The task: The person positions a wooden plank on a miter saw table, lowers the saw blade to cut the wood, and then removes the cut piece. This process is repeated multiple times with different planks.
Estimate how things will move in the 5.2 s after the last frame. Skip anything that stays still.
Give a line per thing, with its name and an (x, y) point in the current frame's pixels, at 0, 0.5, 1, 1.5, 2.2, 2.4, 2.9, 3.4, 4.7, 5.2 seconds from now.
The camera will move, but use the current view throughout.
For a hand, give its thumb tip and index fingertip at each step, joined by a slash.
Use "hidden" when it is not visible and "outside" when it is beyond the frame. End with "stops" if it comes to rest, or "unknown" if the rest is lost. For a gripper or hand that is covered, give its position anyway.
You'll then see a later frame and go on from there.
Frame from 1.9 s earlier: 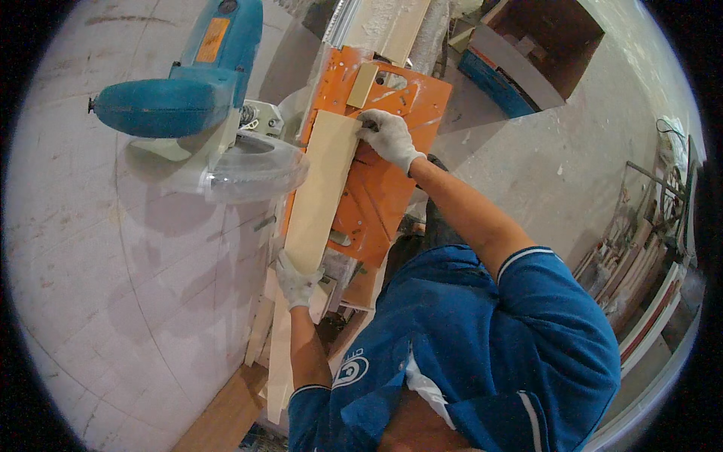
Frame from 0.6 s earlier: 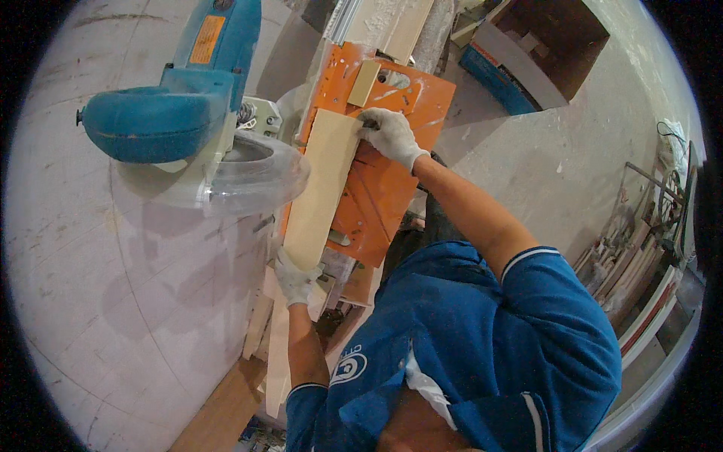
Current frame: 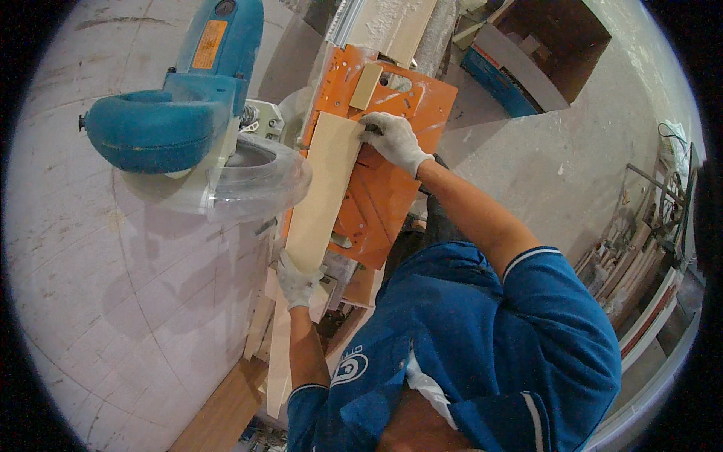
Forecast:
teal miter saw head with clear blade guard: (192, 138) (192, 138) (192, 138) (192, 138) (192, 138) (192, 138) (201, 133) (203, 173) (309, 151) (246, 146)
left hand: (322, 270)/(282, 249) (323, 269)/(287, 248) (321, 266)/(290, 248) (319, 267)/(289, 250) (318, 267)/(284, 245) (320, 268)/(285, 244) (327, 255)/(288, 237) (330, 252)/(292, 231) (328, 251)/(292, 231) (320, 269)/(283, 251)
right hand: (361, 138)/(363, 124) (363, 138)/(363, 125) (383, 115)/(386, 101) (361, 129)/(364, 122) (363, 130)/(363, 122) (363, 103)/(363, 90) (84, 46)/(155, 2) (99, 58)/(147, 78) (379, 79)/(373, 94) (136, 89)/(187, 56)

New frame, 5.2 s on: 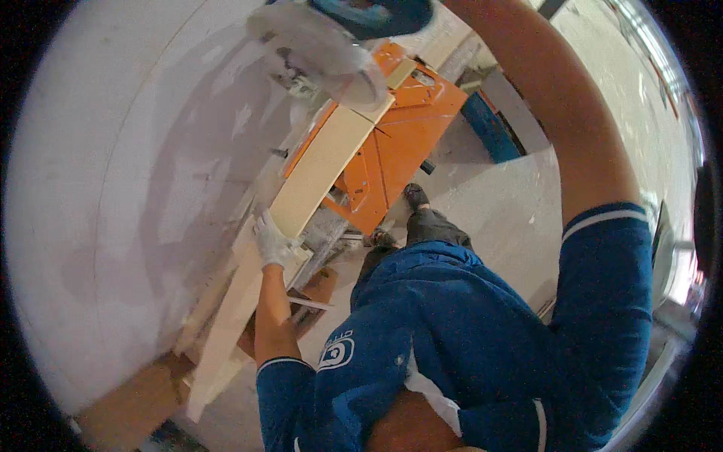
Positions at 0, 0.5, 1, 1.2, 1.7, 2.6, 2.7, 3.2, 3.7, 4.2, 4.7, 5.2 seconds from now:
long pale wooden planks (stacked pair): (295, 206) (301, 185) (296, 189) (298, 189) (301, 188) (300, 191) (300, 191) (301, 193) (292, 200) (297, 192) stops
teal miter saw head with clear blade guard: (337, 36) (329, 33) (309, 48) (312, 46) (316, 46) (339, 50) (338, 50) (365, 58) (348, 55) (348, 53) (344, 54) (342, 52)
left hand: (297, 240)/(266, 209) (302, 224)/(273, 194) (304, 226)/(277, 198) (305, 221)/(279, 193) (303, 216)/(276, 188) (304, 222)/(282, 194) (305, 220)/(283, 194) (304, 215)/(280, 190) (296, 240)/(263, 212) (304, 227)/(279, 202) (309, 217)/(283, 189) (305, 216)/(280, 188)
right hand: outside outside outside outside outside outside outside (387, 26)/(366, 31) (331, 1)/(330, 13) outside/(324, 6) outside/(314, 2) outside/(315, 1)

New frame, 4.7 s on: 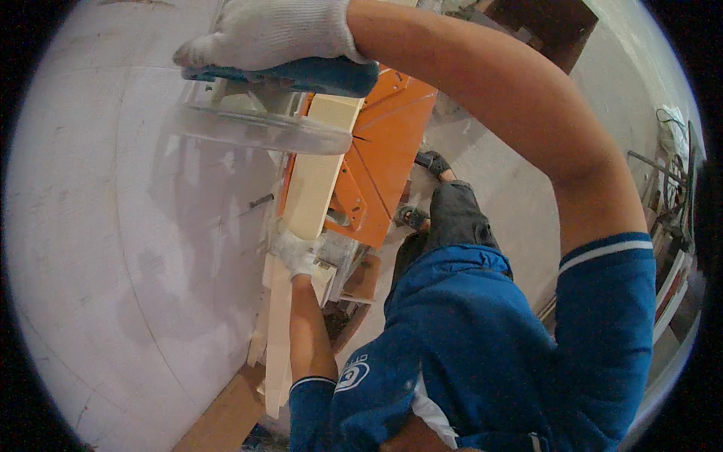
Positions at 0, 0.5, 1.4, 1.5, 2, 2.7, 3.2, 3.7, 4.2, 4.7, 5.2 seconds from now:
long pale wooden planks (stacked pair): (305, 215) (306, 212) (311, 204) (311, 207) (309, 214) (310, 227) (298, 273) (306, 263) (292, 321) (321, 351) (290, 365)
teal miter saw head with clear blade guard: (269, 94) (267, 91) (219, 69) stops
short pale wood offcut: (361, 83) (361, 83) (361, 83) (344, 44) (341, 60) outside hidden hidden hidden hidden hidden
left hand: (321, 237)/(287, 218) (318, 237)/(286, 218) (322, 237)/(286, 219) (321, 238)/(285, 220) (322, 235)/(287, 218) (322, 221)/(303, 214) (311, 186)/(296, 181) (283, 292)/(266, 289) (287, 342)/(286, 333) (307, 369)/(303, 356) (270, 383)/(275, 379)
right hand: (171, 71)/(207, 60) (170, 70)/(209, 56) (364, 15)/(392, 25) (372, 34)/(388, 41) (366, 54)/(369, 58) (474, 10)/(468, 4) (346, 192)/(303, 180) (343, 184)/(305, 181) (343, 215)/(290, 211) (401, 256)/(372, 255) (365, 298)/(314, 296)

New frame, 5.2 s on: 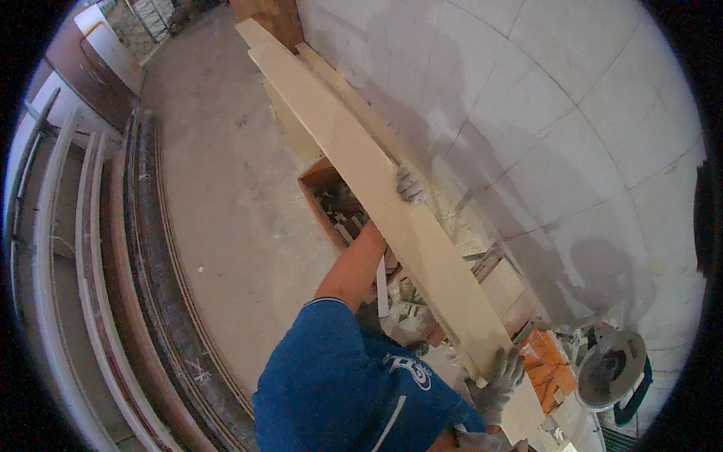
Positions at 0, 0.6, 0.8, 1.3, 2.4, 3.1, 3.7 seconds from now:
long pale wooden planks (stacked pair): (389, 203) (398, 207) (396, 198) (357, 142) (368, 216) stops
brown box full of wood scraps: (345, 209) (345, 209) (345, 209) (345, 209) (336, 212) (373, 227) (369, 245)
left hand: (392, 169)/(394, 182) (392, 190)/(406, 183) (383, 194)/(401, 190) (287, 125)/(273, 123) (306, 176)/(306, 172) (306, 177)/(306, 171) (322, 190)/(323, 179)
right hand: (469, 375)/(506, 351) (485, 315)/(493, 309) (489, 297)/(500, 293) (397, 188)/(411, 164) (334, 208)/(344, 198) (410, 263)/(418, 269) (421, 289)/(426, 292)

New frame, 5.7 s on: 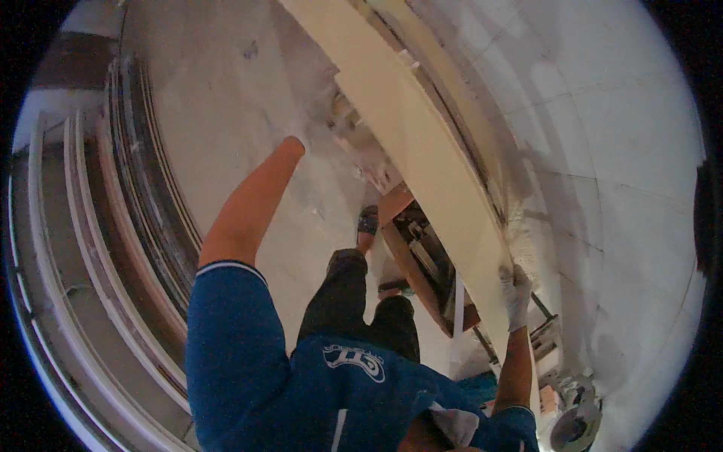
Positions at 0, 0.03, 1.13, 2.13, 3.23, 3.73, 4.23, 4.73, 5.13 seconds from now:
long pale wooden planks (stacked pair): (425, 158) (424, 159) (521, 359) (530, 371) (538, 367) stops
left hand: (338, 117)/(333, 89) (338, 118)/(332, 88) (486, 380)/(527, 371) (511, 372)/(545, 360) (517, 353)/(548, 341) (519, 366)/(548, 355) (518, 363)/(547, 352) stops
right hand: (500, 267)/(502, 269) (500, 268)/(502, 269) (481, 418)/(483, 416) (528, 405)/(525, 402) (536, 397)/(532, 397) stops

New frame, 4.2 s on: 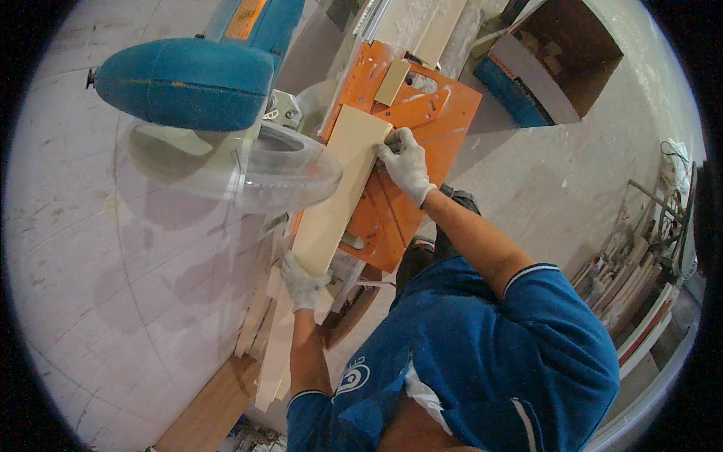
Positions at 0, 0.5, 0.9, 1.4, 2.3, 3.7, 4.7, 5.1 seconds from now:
teal miter saw head with clear blade guard: (215, 115) (215, 115) (215, 115) (215, 115) (221, 97) (358, 99) (269, 77) (242, 105)
left hand: (328, 274)/(292, 251) (327, 274)/(291, 251) (328, 273)/(289, 249) (329, 267)/(291, 240) (338, 254)/(300, 230) (337, 250)/(303, 228) (331, 250)/(294, 228) (322, 270)/(285, 248)

